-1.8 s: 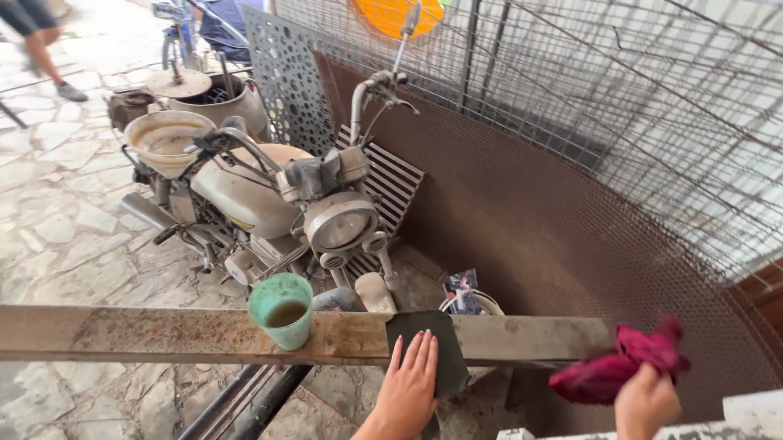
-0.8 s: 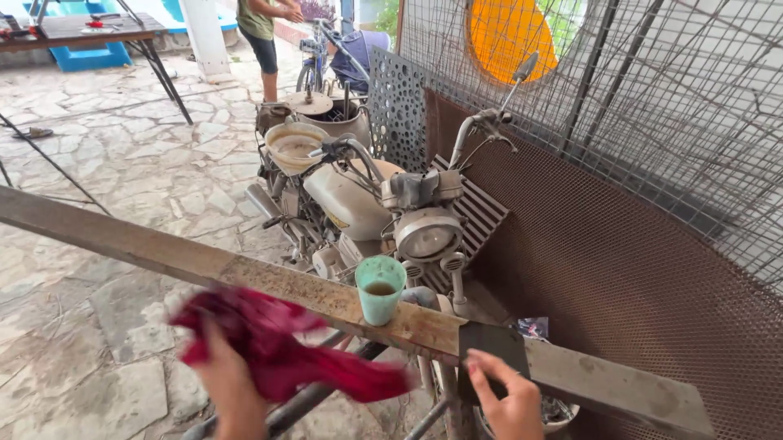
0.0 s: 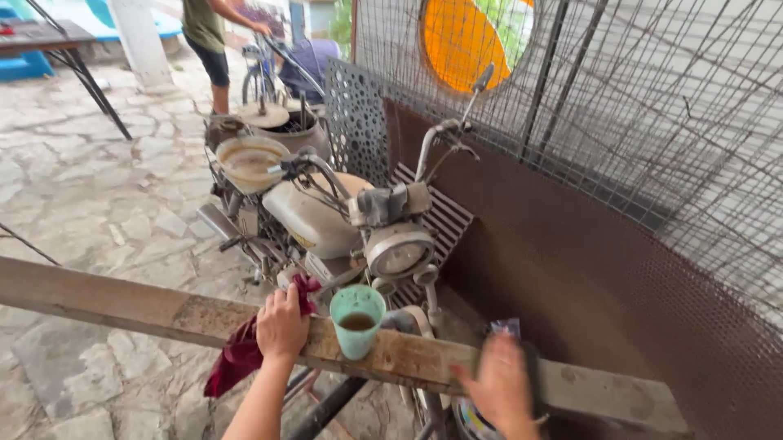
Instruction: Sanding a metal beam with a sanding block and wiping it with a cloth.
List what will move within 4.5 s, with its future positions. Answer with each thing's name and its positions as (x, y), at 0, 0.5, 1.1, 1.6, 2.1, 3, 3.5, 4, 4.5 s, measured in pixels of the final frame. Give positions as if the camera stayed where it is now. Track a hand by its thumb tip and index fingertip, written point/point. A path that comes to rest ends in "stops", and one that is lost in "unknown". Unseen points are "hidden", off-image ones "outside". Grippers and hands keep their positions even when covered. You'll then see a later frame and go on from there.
dark sandpaper sheet: (508, 379) (483, 374) (557, 413) (598, 404) (573, 391) (629, 391) (554, 380) (474, 390) (482, 383)
right hand: (452, 368)/(495, 336) (421, 366)/(468, 332) (500, 406)/(548, 373) (536, 390)/(590, 369) (515, 370)/(567, 349) (566, 350)/(625, 351) (497, 355)/(549, 337) (414, 398)/(457, 349) (424, 392)/(462, 343)

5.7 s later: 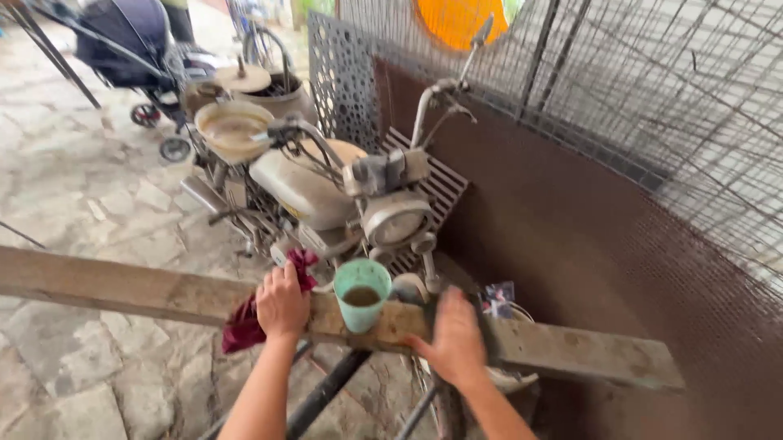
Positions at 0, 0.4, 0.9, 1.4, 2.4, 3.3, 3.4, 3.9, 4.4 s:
dark sandpaper sheet: (460, 332) (465, 334) (430, 354) (490, 350) (430, 351) (466, 375) (526, 365) (492, 338) (469, 357)
right hand: (402, 347)/(446, 299) (409, 342)/(452, 297) (371, 388)/(412, 321) (434, 353)/(477, 309) (372, 380)/(409, 317) (414, 404)/(452, 340) (472, 368)/(520, 327) (434, 340)/(479, 301) (419, 360)/(454, 315)

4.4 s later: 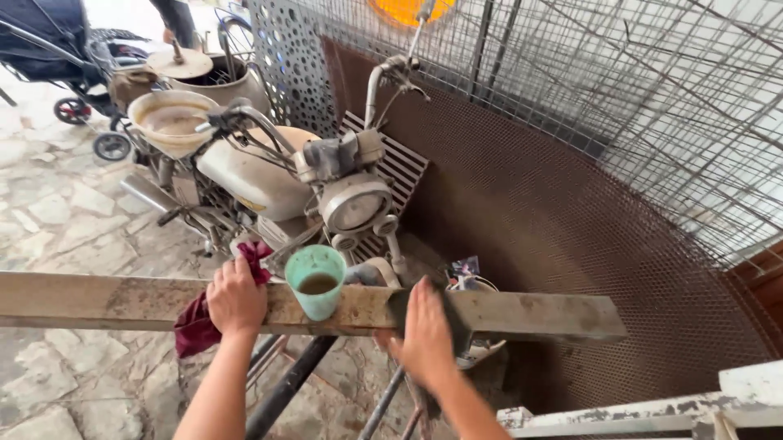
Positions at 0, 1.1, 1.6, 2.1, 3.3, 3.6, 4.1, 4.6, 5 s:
dark sandpaper sheet: (429, 324) (466, 305) (419, 312) (432, 326) (471, 314) (490, 331) (440, 332) (437, 337) (458, 323)
right hand: (381, 332)/(413, 286) (410, 298)/(453, 271) (372, 328)/(400, 279) (383, 353)/(410, 293) (421, 317)/(455, 276) (443, 350)/(474, 302) (380, 360)/(417, 298) (379, 368)/(417, 309) (436, 324)/(440, 287)

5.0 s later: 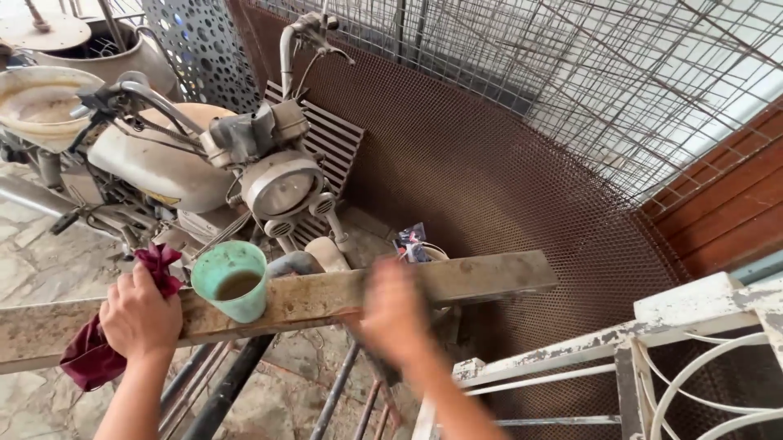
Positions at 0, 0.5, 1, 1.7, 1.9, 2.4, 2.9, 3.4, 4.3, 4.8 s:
dark sandpaper sheet: (396, 301) (476, 287) (515, 285) (367, 299) (338, 312) (347, 299) (381, 316) (431, 292) (450, 288) (512, 289)
right hand: (374, 306)/(375, 267) (433, 261)/(474, 251) (468, 259)/(518, 255) (308, 332)/(345, 267) (285, 370)/(311, 287) (291, 333)/(326, 268) (324, 356)/(364, 282) (373, 293)/(424, 257) (401, 284)/(446, 251) (464, 273)/(515, 255)

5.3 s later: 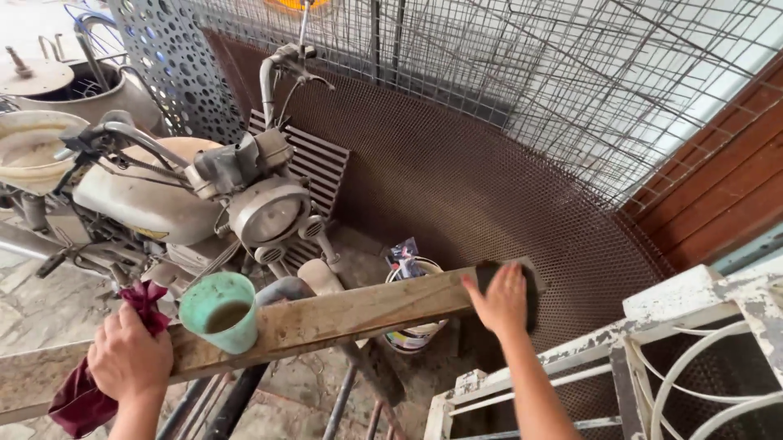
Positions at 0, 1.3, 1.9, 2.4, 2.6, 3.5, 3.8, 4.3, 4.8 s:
dark sandpaper sheet: (507, 296) (419, 315) (342, 322) (377, 327) (360, 301) (395, 333) (393, 325) (447, 315) (491, 291)
left hand: (152, 323)/(127, 311) (150, 326)/(128, 310) (145, 330)/(124, 311) (146, 326)/(124, 311) (145, 328)/(124, 311) (142, 330)/(123, 312) (147, 327)/(122, 313) (142, 327)/(120, 316) (138, 329)/(118, 328)
right hand: (462, 280)/(506, 261) (372, 335)/(406, 283) (284, 366)/(317, 295) (322, 356)/(356, 292) (303, 328)/(343, 273) (345, 372)/(374, 301) (341, 362)/(374, 291) (404, 337)/(434, 286) (439, 287)/(473, 256)

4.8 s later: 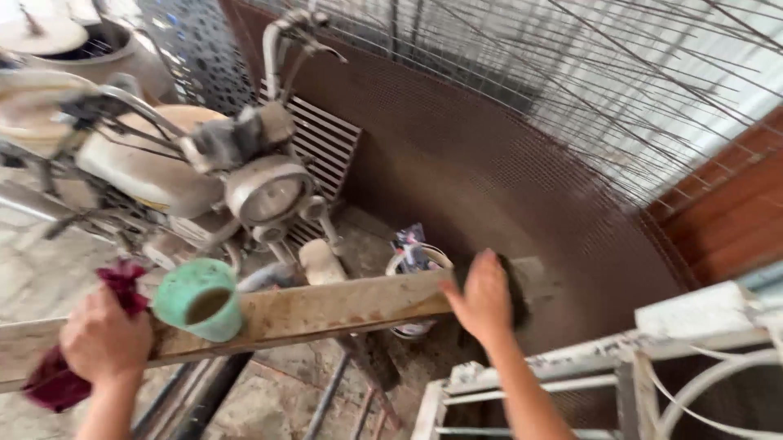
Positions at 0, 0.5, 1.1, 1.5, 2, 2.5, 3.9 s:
dark sandpaper sheet: (495, 293) (457, 299) (494, 312) (467, 316) (444, 319) (428, 303) (356, 305)
left hand: (128, 305)/(107, 304) (130, 301)/(108, 298) (132, 294)/(114, 302) (137, 303)/(112, 293) (138, 298)/(115, 286) (144, 301)/(114, 285) (140, 306)/(111, 283)
right hand: (440, 285)/(479, 254) (399, 301)/(444, 257) (439, 303)/(483, 270) (417, 316)/(453, 276) (394, 330)/(432, 283) (374, 308)/(414, 261) (305, 358)/(333, 281)

